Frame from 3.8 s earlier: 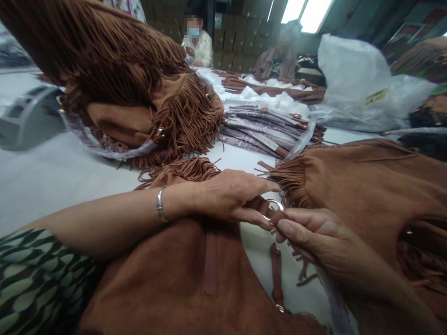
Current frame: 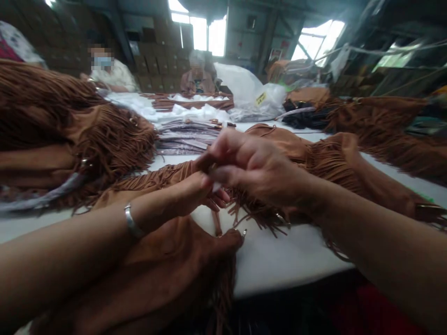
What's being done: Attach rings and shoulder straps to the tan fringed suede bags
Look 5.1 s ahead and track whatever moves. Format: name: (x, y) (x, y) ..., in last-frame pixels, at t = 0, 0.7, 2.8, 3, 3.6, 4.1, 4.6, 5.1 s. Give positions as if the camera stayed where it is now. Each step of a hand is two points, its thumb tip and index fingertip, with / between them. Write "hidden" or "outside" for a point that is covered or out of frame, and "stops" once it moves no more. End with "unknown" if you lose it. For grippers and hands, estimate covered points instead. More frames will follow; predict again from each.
tan fringed suede bag: (154, 256) (163, 266) hidden (162, 202) (146, 223) (148, 226) (149, 233) (154, 235)
plastic-wrapped shoulder strap: (215, 172) (228, 187) (226, 170) (220, 173) (213, 175) (209, 174) (213, 178) (216, 179)
left hand: (227, 180)/(227, 193) (236, 230)/(227, 222) unknown
right hand: (214, 171)/(215, 172) (238, 178)/(239, 185) (214, 196)/(221, 191) (221, 187)/(226, 188) (216, 188)/(218, 195) (215, 192)/(219, 198) (222, 197)/(226, 198) (223, 201)/(228, 204)

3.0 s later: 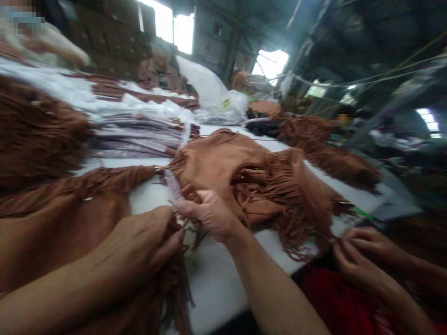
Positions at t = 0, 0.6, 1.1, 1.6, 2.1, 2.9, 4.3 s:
tan fringed suede bag: (77, 237) (38, 279) (45, 283) (43, 296) (56, 295) (44, 301) (30, 329)
plastic-wrapped shoulder strap: (175, 189) (167, 190) (162, 188) (167, 194) (170, 195) (165, 190) (159, 184)
left hand: (181, 233)/(171, 236) (179, 227)/(169, 223) (172, 222)/(161, 221) (179, 236)/(169, 230) (179, 244)/(176, 237) (174, 224)/(172, 227) (177, 194)/(178, 214)
right hand: (173, 209)/(183, 206) (168, 208)/(173, 215) (168, 213)/(174, 218) (176, 219)/(183, 218) (176, 225)/(184, 227) (178, 208)/(184, 224) (180, 209)/(182, 205)

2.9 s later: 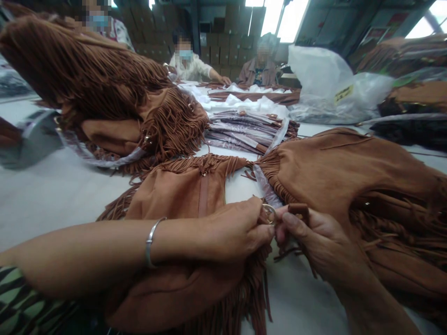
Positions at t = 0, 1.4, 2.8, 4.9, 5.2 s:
tan fringed suede bag: (185, 237) (187, 255) (189, 244) (184, 233) (184, 233)
plastic-wrapped shoulder strap: (268, 190) (270, 183) (263, 192) (260, 197) (264, 195)
left hand: (273, 229)/(268, 230) (297, 201)/(285, 222) (260, 206)/(254, 228) (265, 210)/(245, 225) (263, 218)/(259, 220)
right hand: (283, 214)/(282, 233) (288, 218)/(292, 214) (279, 219)/(276, 220) (269, 227)/(268, 223) (278, 224)/(274, 226)

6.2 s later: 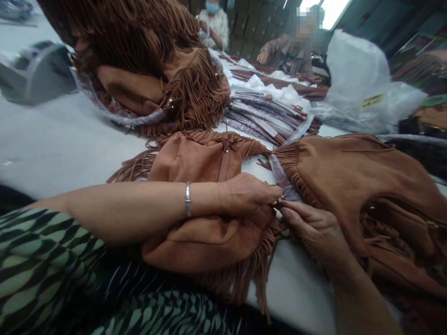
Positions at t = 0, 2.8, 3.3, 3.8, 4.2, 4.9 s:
tan fringed suede bag: (203, 205) hidden (212, 173) (202, 195) (200, 201) (200, 204)
plastic-wrapped shoulder strap: (284, 181) hidden (308, 163) (296, 164) (291, 168) (286, 170)

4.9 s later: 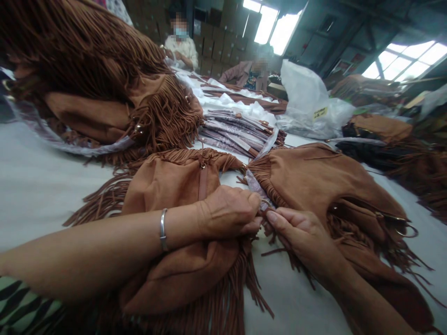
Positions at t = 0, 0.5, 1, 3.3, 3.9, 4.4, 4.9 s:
tan fringed suede bag: (178, 233) (179, 238) (173, 239) (87, 24) stops
plastic-wrapped shoulder strap: (257, 188) (261, 187) (301, 225) hidden hidden hidden hidden
tan fringed suede bag: (325, 191) (325, 191) (325, 191) hidden (209, 201) (202, 202) (181, 262)
left hand: (261, 217)/(249, 208) (266, 238)/(266, 218) (247, 307)/(267, 265) (243, 69)/(228, 97) (199, 140)/(200, 146) (175, 139)/(179, 140) (197, 177)/(219, 163)
right hand: (265, 210)/(270, 229) (277, 202)/(291, 218) (335, 190)/(321, 201) unknown

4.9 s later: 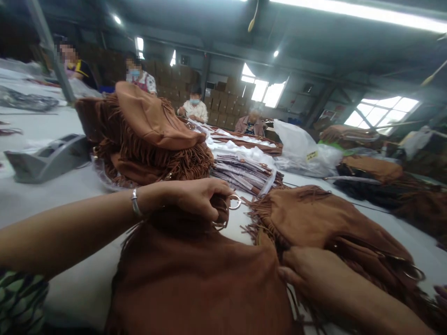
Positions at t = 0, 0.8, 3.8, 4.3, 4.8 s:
tan fringed suede bag: (203, 284) (194, 254) (201, 213) (212, 270) (200, 246)
plastic-wrapped shoulder strap: hidden hidden (258, 147) (274, 231) (265, 223)
left hand: (217, 215)/(230, 205) (227, 219)/(236, 190) (225, 210)/(224, 209) (221, 193)/(215, 198) (220, 191)/(215, 197)
right hand: (284, 261)/(292, 278) (234, 197)/(237, 206) (277, 146)/(275, 147) (315, 253)/(307, 251) (243, 195)/(246, 195)

